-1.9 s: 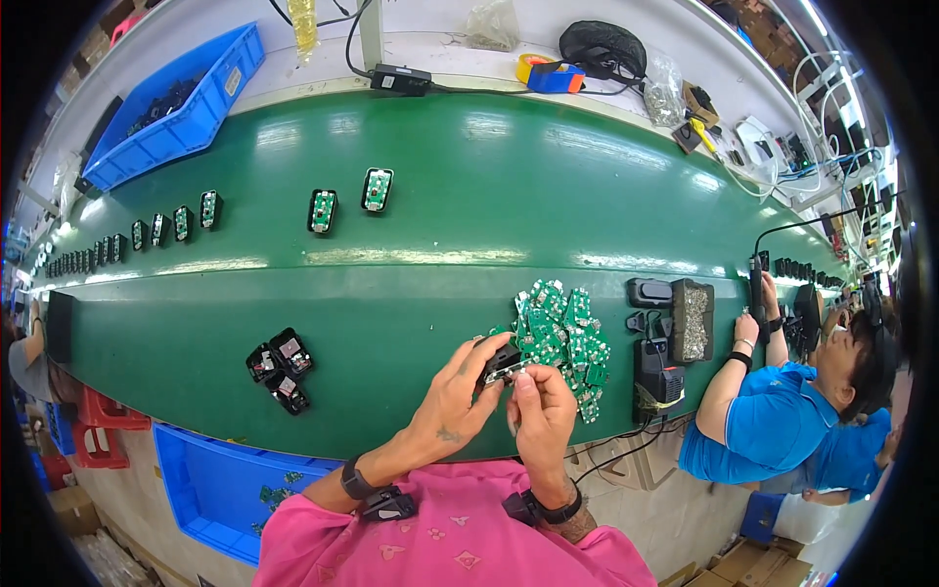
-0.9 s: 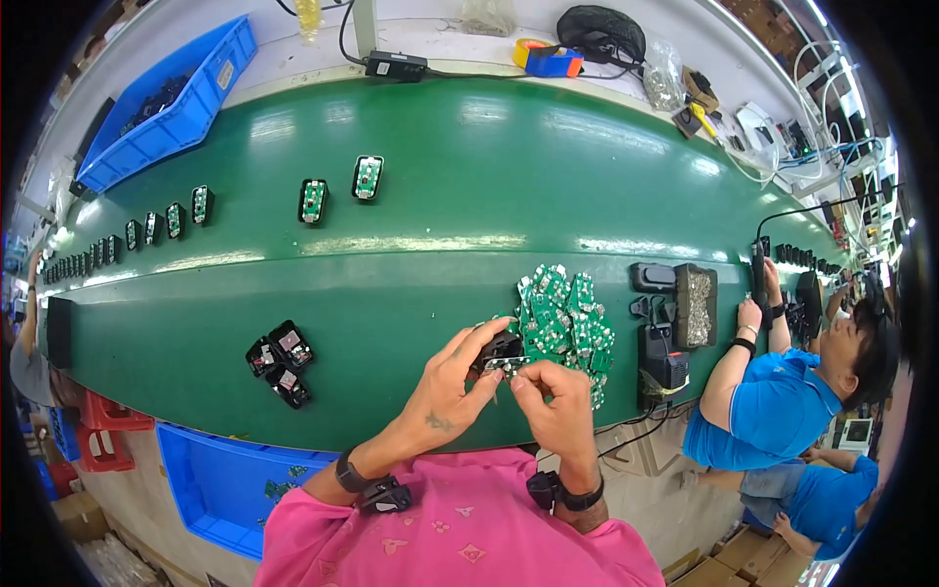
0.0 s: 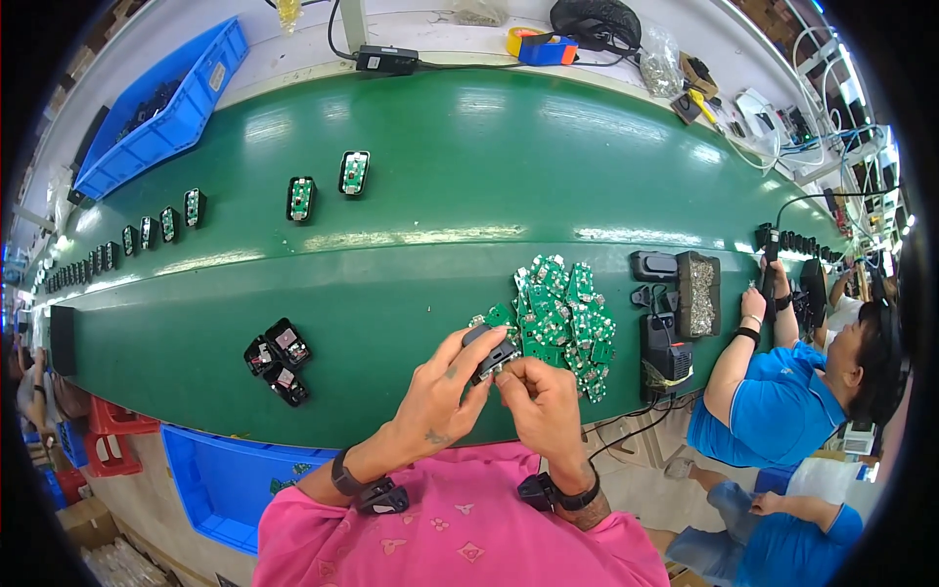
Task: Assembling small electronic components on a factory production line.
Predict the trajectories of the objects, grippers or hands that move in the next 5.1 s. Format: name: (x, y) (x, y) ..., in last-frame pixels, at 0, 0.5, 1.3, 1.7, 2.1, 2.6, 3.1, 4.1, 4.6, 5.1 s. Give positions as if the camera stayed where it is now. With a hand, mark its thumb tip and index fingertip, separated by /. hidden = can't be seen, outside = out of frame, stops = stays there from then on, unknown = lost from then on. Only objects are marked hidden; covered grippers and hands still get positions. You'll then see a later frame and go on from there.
black plastic housing: (490, 349) (474, 356) (503, 342) (495, 346) (495, 350) (499, 343) (414, 274) (387, 211) (374, 181) (374, 181)
green circuit board: (499, 364) (491, 353) (499, 363) (495, 348) (495, 348) (499, 347) (420, 271) (389, 209) (375, 180) (375, 180)
black plastic housing: (288, 342) (288, 342) (288, 342) (288, 342) (288, 342) (288, 342) (288, 342) (321, 350) (377, 350) (434, 348)
left hand: (485, 378)/(500, 329) (478, 387)/(479, 327) (478, 355)/(508, 315) (482, 356)/(496, 321) (487, 341)/(496, 321) (484, 345)/(498, 315) (381, 324)/(360, 291) (352, 367)/(303, 328) (391, 386)/(392, 341) (443, 355)/(455, 356)
right hand: (502, 375)/(503, 382) (511, 361)/(508, 360) (502, 372)/(510, 382) (500, 356)/(514, 375) (504, 349)/(510, 311) (499, 345)/(503, 309) (423, 265)/(419, 243) (352, 209)/(356, 159) (491, 287)/(492, 253) (502, 337)/(493, 308)

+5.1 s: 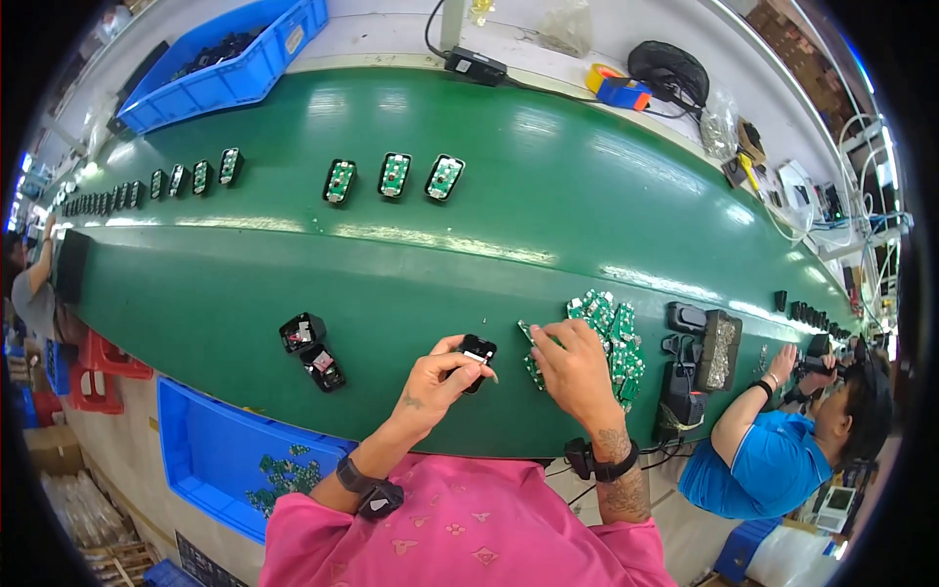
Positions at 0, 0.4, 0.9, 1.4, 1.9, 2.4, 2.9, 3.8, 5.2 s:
black plastic housing: (472, 361) (498, 360) (504, 366) (521, 364) (532, 366) (532, 347) (536, 372) hidden (530, 342)
green circuit board: (530, 335) (535, 354) (530, 371) (529, 374) (536, 379) (540, 365) (539, 385) hidden hidden
left hand: (479, 369)/(489, 373) (508, 366)/(513, 365) (515, 375)/(515, 346) (515, 372)/(517, 334) (521, 380)/(529, 343) (518, 369)/(526, 328) (515, 393)/(539, 352) (510, 368)/(519, 317) (497, 327)/(501, 301)
right hand: (536, 361)/(534, 330) (539, 369)/(543, 355) (537, 385)/(540, 374) (543, 387)/(537, 373) (533, 369)/(529, 366) (541, 375)/(542, 373) (536, 397)/(540, 397) (521, 355)/(523, 348) (523, 368)/(522, 360)

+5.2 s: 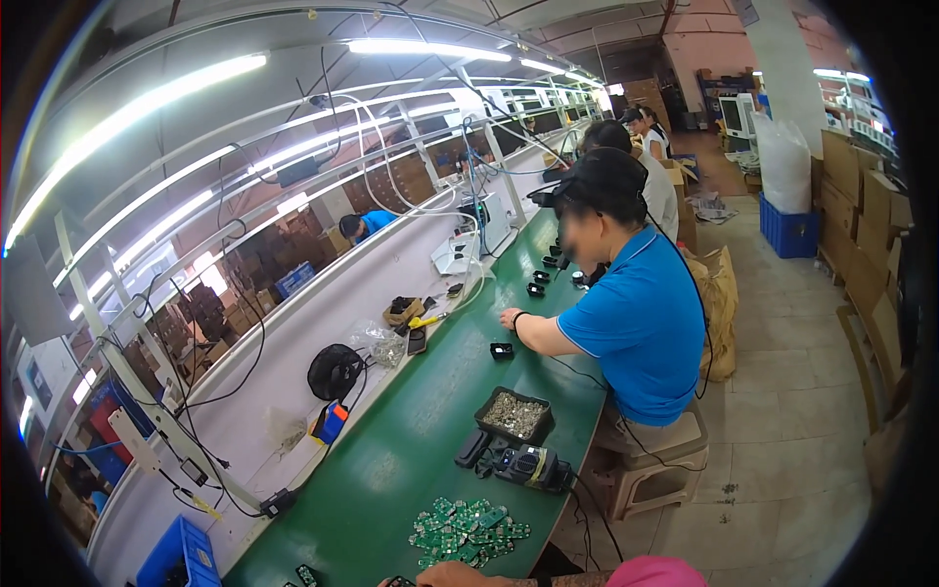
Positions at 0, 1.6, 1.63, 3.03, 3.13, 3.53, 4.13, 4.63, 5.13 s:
black plastic housing: (399, 583) (326, 564) (325, 564) (312, 570) stops
black plastic housing: outside outside outside outside outside (449, 577) (432, 570) (437, 564) (438, 561)
green circuit board: hidden hidden hidden hidden hidden (474, 513) (447, 569) (453, 565) (440, 569)
left hand: outside/(387, 582) outside outside outside outside (452, 576)/(461, 575) (447, 574)/(437, 561) stops
right hand: outside (331, 556)/(333, 544) (333, 555)/(335, 544) (461, 554)/(464, 548) (472, 527)/(473, 514) (474, 515)/(473, 506) (451, 560)/(463, 565) (458, 559)/(473, 563) (444, 561)/(440, 561)

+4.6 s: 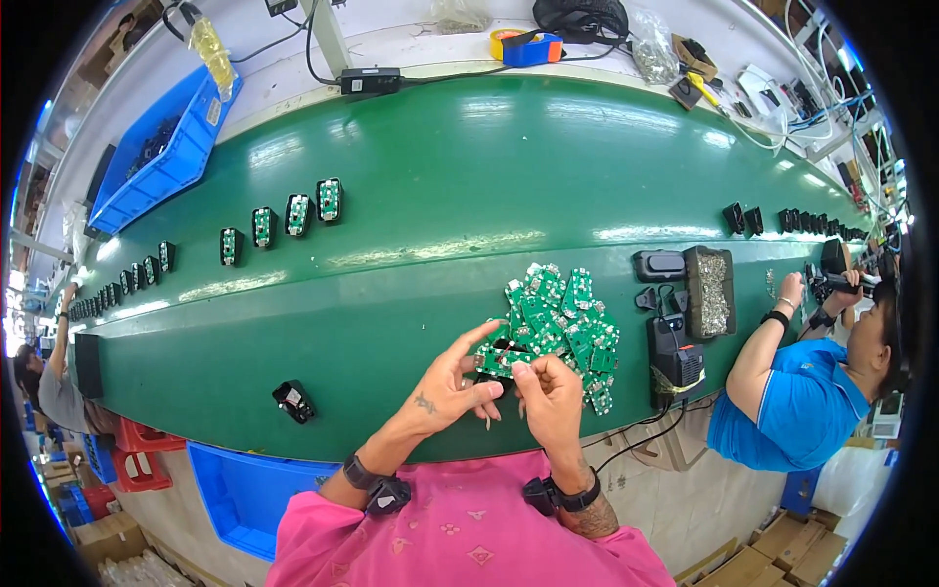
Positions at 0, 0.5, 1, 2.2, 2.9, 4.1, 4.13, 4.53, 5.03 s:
black plastic housing: (499, 360) (505, 356) (498, 351) (500, 350) (488, 339) (498, 342) (498, 343) (499, 338) (491, 340)
left hand: (498, 387)/(500, 335) (495, 374)/(496, 331) (482, 381)/(487, 326) (491, 382)/(502, 337) (477, 356)/(479, 312) (494, 356)/(495, 322) (494, 357)/(495, 322) (492, 354)/(491, 317) (491, 358)/(482, 305)
right hand: (519, 364)/(523, 383) (510, 366)/(505, 356) (511, 379)/(515, 380) (511, 374)/(510, 366) (501, 349)/(494, 358) (499, 371)/(499, 379) (496, 374)/(496, 381) (517, 360)/(504, 367) (502, 368)/(500, 368)

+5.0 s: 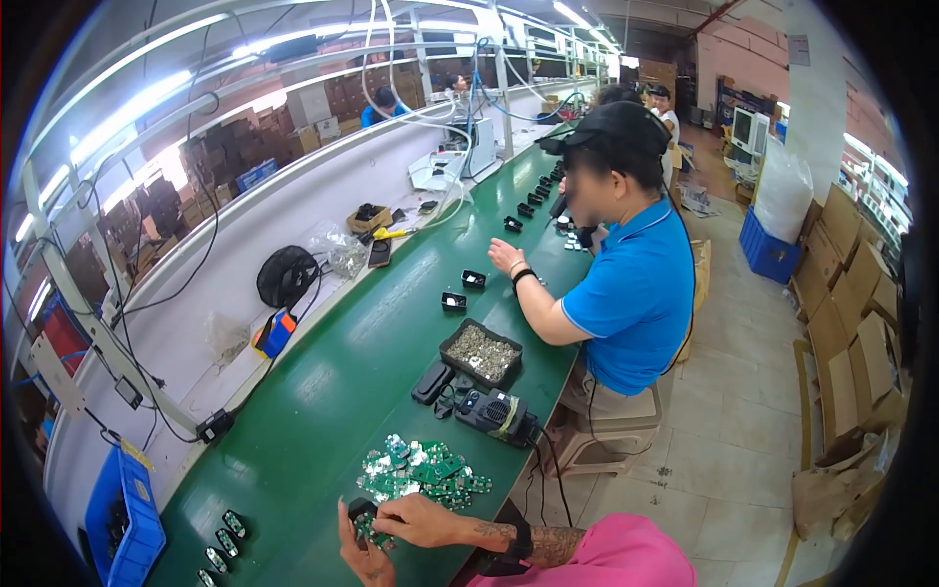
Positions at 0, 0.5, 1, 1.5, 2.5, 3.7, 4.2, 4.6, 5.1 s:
black plastic housing: (364, 518) (363, 519) (366, 520) (357, 516) (294, 570) (262, 500) (250, 509) stops
green circuit board: (374, 530) (361, 518) (364, 518) (356, 516) (293, 565) (261, 500) (249, 508) stops
black plastic housing: outside outside outside outside outside outside outside (369, 563) (390, 562)
left hand: (374, 527)/(343, 505) (367, 531)/(348, 507) (365, 524)/(357, 509) (359, 522)/(350, 511) outside/(277, 574) outside outside (401, 569)/(358, 547) (413, 573)/(399, 554)
right hand: (375, 526)/(383, 528) (374, 515)/(387, 517) (376, 511)/(363, 496) (365, 511)/(354, 499) (303, 551)/(303, 557) (262, 491)/(262, 482) outside/(328, 575) (382, 562)/(387, 558) (395, 559)/(396, 555)

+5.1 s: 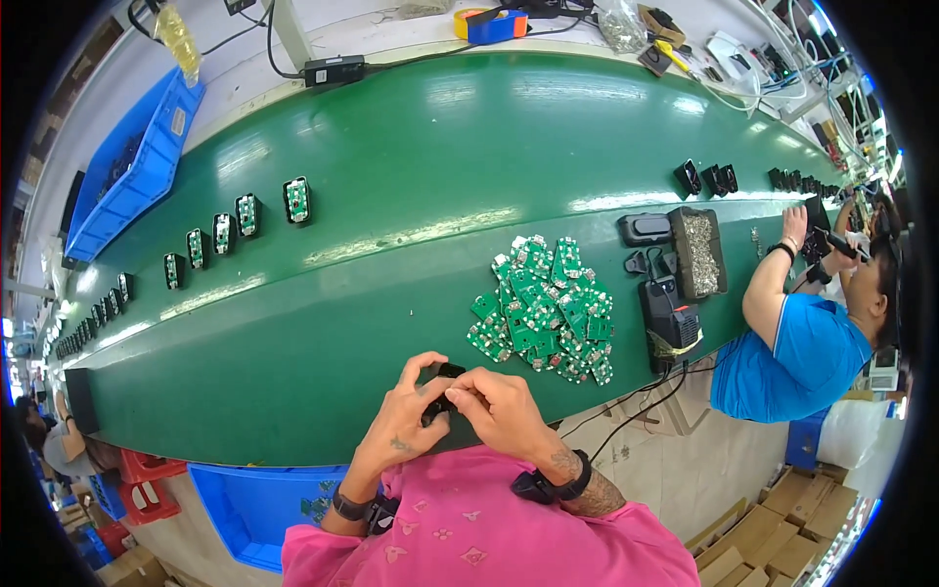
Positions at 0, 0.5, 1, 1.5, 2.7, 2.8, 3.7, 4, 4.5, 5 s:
black plastic housing: (442, 392) (460, 381) (482, 359) (486, 377) (493, 358) (498, 354) (508, 397) (494, 415) (451, 387) (424, 346)
green circuit board: hidden (528, 326) (498, 359) (497, 369) (491, 384) (496, 384) hidden hidden (467, 398) (464, 359)
left hand: (450, 415)/(454, 383) (461, 377)/(470, 388) (484, 367)/(493, 359) (500, 391)/(493, 327) (492, 363)/(489, 322) (487, 364)/(486, 322) (510, 410)/(497, 363) (489, 417)/(484, 380) (457, 409)/(460, 374) (441, 374)/(441, 339)
right hand: (453, 395)/(457, 390) (526, 350)/(529, 329) (522, 348)/(513, 360) (519, 366)/(519, 385) (515, 383)/(507, 371) (526, 388)/(519, 376) (516, 420)/(512, 403) (515, 432)/(516, 421) (480, 415)/(483, 414) (468, 378)/(469, 379)

